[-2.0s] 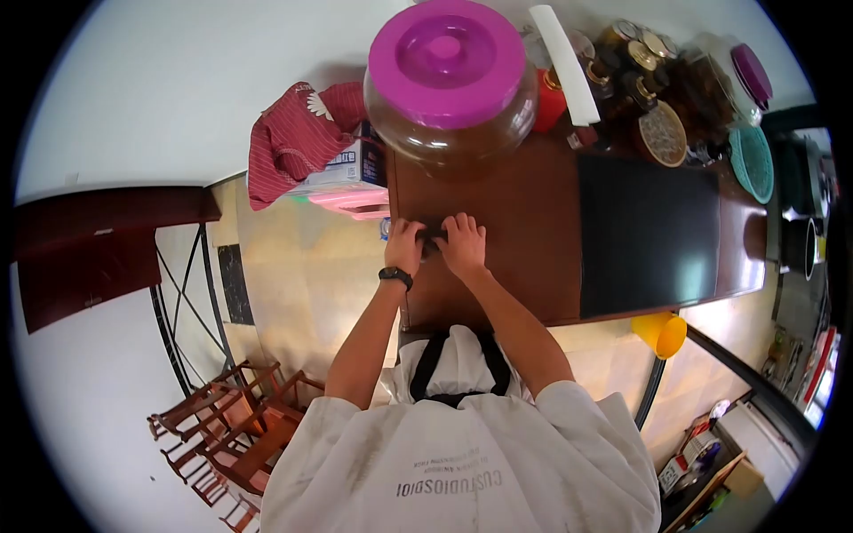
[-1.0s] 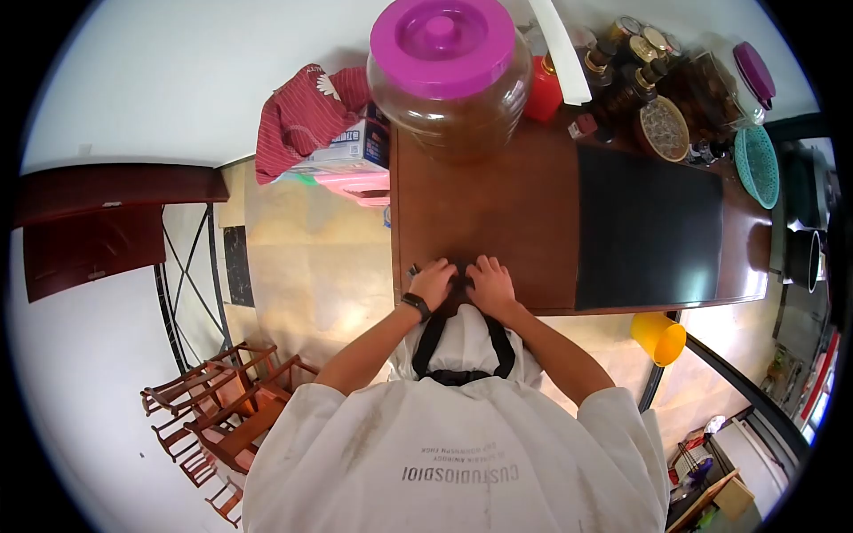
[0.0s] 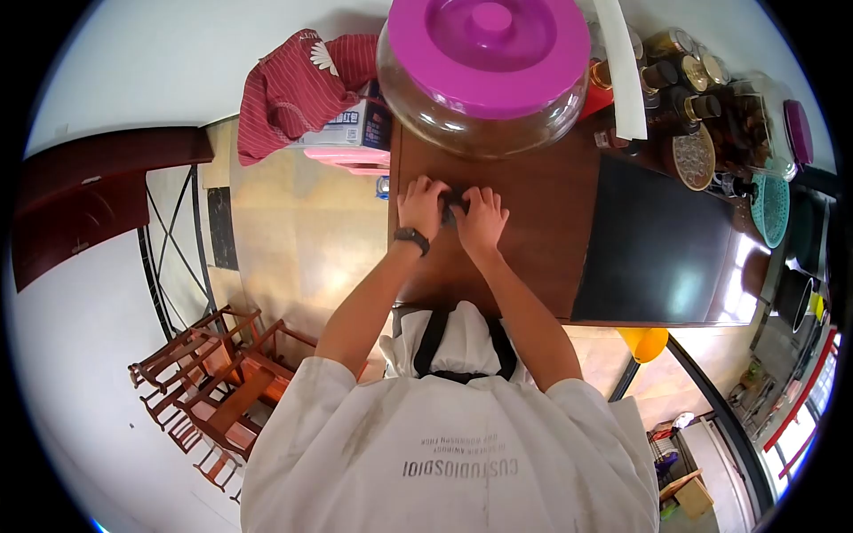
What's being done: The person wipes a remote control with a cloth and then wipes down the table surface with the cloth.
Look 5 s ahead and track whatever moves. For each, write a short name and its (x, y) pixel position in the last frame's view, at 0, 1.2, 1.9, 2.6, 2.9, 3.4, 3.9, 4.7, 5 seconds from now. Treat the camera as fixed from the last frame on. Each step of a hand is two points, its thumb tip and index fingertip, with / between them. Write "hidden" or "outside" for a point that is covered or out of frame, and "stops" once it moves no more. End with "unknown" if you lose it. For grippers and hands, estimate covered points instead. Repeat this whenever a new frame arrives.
dark gray cloth: (450, 207) (459, 294) (443, 303) (510, 265) (502, 201) (525, 198) (547, 310) (564, 156) (562, 154)
left hand: (440, 203)/(446, 193) (447, 295)/(456, 288) (438, 311)/(441, 296) (500, 266)/(498, 257) (488, 201)/(495, 192) (520, 217)/(524, 209) (538, 320)/(541, 318) (555, 162)/(558, 154) (551, 146)/(553, 139)
right hand: (456, 212)/(466, 202) (461, 304)/(470, 296) (446, 307)/(452, 295) (516, 268)/(521, 257) (511, 199)/(519, 187) (539, 204)/(545, 191) (559, 318)/(563, 309) (572, 160)/(581, 148) (571, 144)/(580, 134)

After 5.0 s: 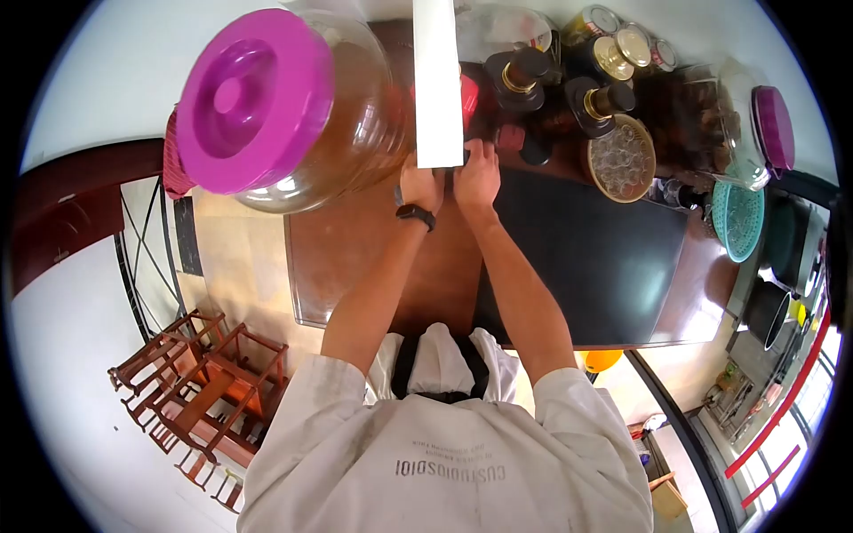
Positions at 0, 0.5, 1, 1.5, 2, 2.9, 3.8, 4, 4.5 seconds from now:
dark gray cloth: (448, 172) (477, 270) (484, 339) (482, 335) (512, 232) (534, 286) (525, 337) (535, 312) (548, 211)
left hand: (438, 164)/(438, 156) (468, 278)/(471, 276) (472, 347)/(474, 345) (466, 344)/(476, 340) (500, 234)/(512, 228) (525, 297)/(534, 290) (512, 342)/(524, 340) (521, 315)/(532, 314) (536, 206)/(547, 203)
right hand: (459, 160)/(468, 148) (487, 276)/(497, 267) (489, 347)/(499, 341) (492, 339)/(500, 333) (524, 231)/(536, 222) (544, 292)/(556, 285) (533, 340)/(543, 334) (542, 316)/(553, 310) (554, 210)/(565, 201)

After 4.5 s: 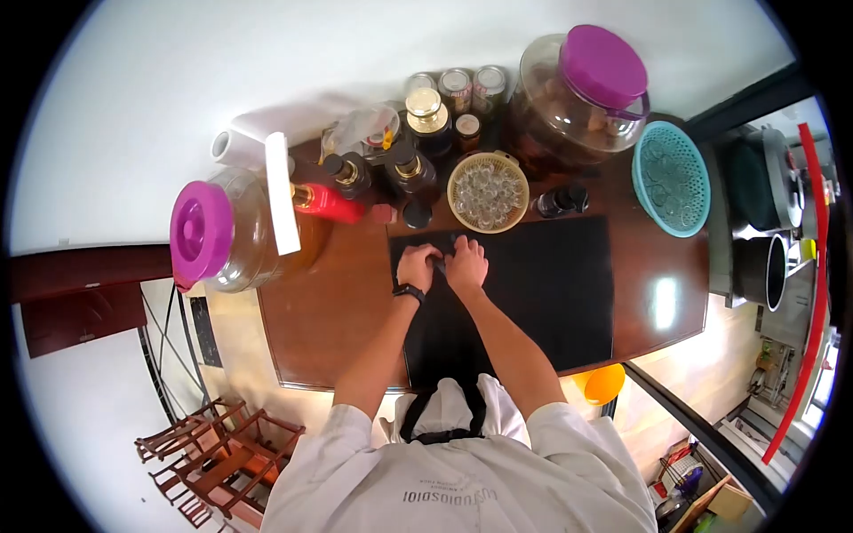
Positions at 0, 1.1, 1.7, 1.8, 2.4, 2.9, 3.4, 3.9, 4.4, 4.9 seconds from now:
dark gray cloth: (441, 261) (476, 344) (481, 382) (482, 381) (498, 338) (485, 248) (501, 271) (523, 359) (525, 372) (537, 295)
left hand: (428, 260)/(437, 255) (467, 353)/(477, 351) (471, 399)/(481, 392) (472, 397)/(481, 392) (487, 343)/(495, 342) (475, 246)/(480, 243) (491, 276)/(493, 274) (516, 366)/(517, 366) (518, 379)/(517, 379) (528, 298)/(529, 298)
right hand: (450, 259)/(457, 248) (489, 348)/(497, 340) (493, 383)/(501, 376) (493, 383)/(501, 375) (506, 340)/(514, 332) (495, 242)/(506, 232) (511, 273)/(522, 265) (532, 363)/(543, 356) (533, 376)/(543, 369) (546, 298)/(555, 290)

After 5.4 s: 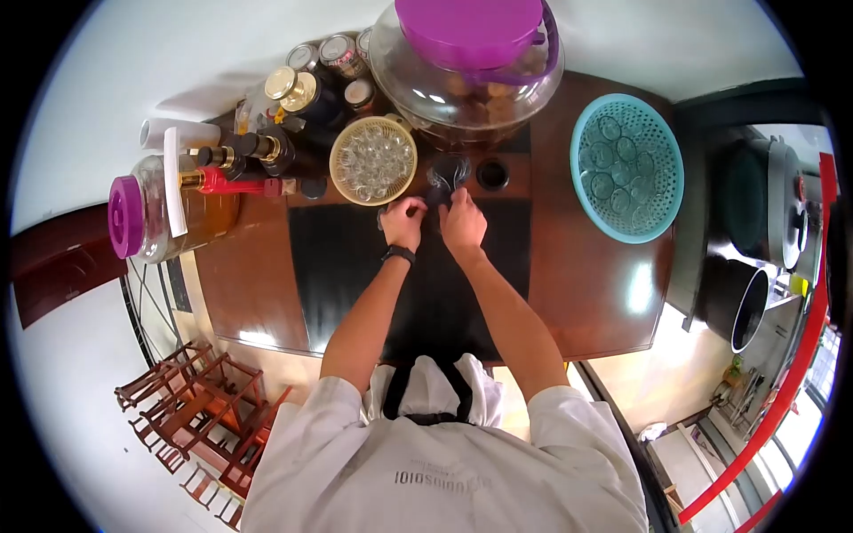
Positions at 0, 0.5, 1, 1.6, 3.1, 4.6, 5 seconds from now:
dark gray cloth: (432, 211) (456, 304) (457, 362) (475, 339) (521, 331) (524, 251) (521, 216)
left hand: (422, 207)/(421, 206) (449, 305)/(448, 306) (448, 366)/(448, 368) (466, 338)/(467, 339) (510, 334)/(510, 335) (516, 253)/(515, 252) (515, 222)/(515, 222)
right hand: (442, 207)/(456, 199) (467, 309)/(479, 305) (465, 365)/(477, 361) (484, 342)/(494, 338) (528, 335)/(540, 331) (531, 251)/(540, 230) (529, 217)/(539, 198)

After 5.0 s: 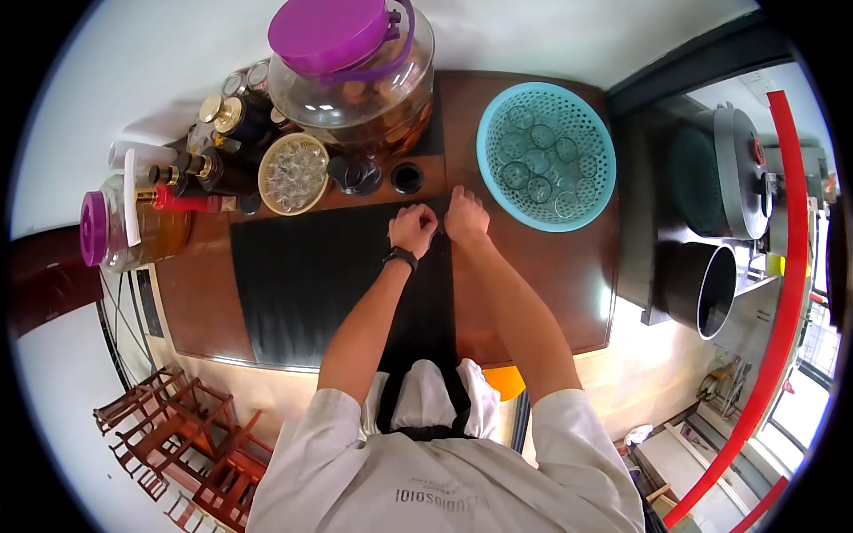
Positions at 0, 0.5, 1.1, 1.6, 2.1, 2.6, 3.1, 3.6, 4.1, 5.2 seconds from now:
dark gray cloth: (440, 217) (440, 227) (470, 347) (397, 352) (495, 352) (596, 319) (607, 199) hidden hidden (588, 288)
left hand: (433, 224)/(432, 223) (433, 238)/(433, 237) (457, 356)/(461, 354) (359, 402)/(358, 397) (351, 389)/(350, 379) (373, 358)/(382, 353) (381, 360)/(391, 365) (352, 381)/(380, 377) (377, 364)/(396, 368) (382, 357)/(401, 364)
right hand: (449, 217)/(458, 197) (452, 229)/(461, 212) (474, 353)/(490, 339) (397, 365)/(406, 347) (496, 355)/(508, 348) (600, 313)/(611, 314) (598, 195)/(613, 193) (592, 104)/(605, 105) (593, 176)/(604, 164) (590, 288)/(602, 286)

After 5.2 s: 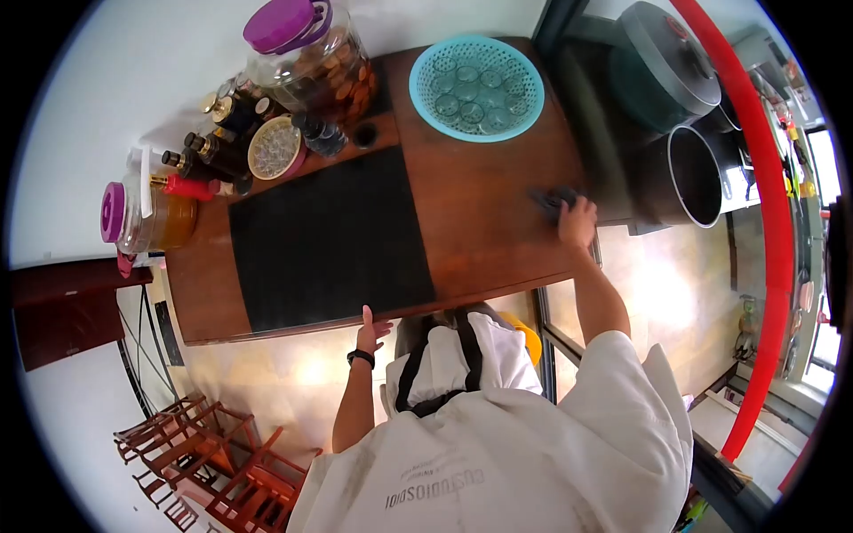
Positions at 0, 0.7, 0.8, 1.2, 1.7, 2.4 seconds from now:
dark gray cloth: (557, 204) (368, 297) (388, 293) (570, 259) (421, 289) (287, 328)
left hand: (364, 306)/(389, 321) (362, 307)/(388, 318) (363, 308)/(389, 318) (366, 310)/(389, 321) (375, 348)/(381, 347) (364, 410)/(374, 416)
right hand: (558, 203)/(571, 200) (375, 303)/(372, 286) (400, 296)/(397, 277) (574, 263)/(586, 254) (429, 301)/(425, 285) (293, 331)/(287, 328)

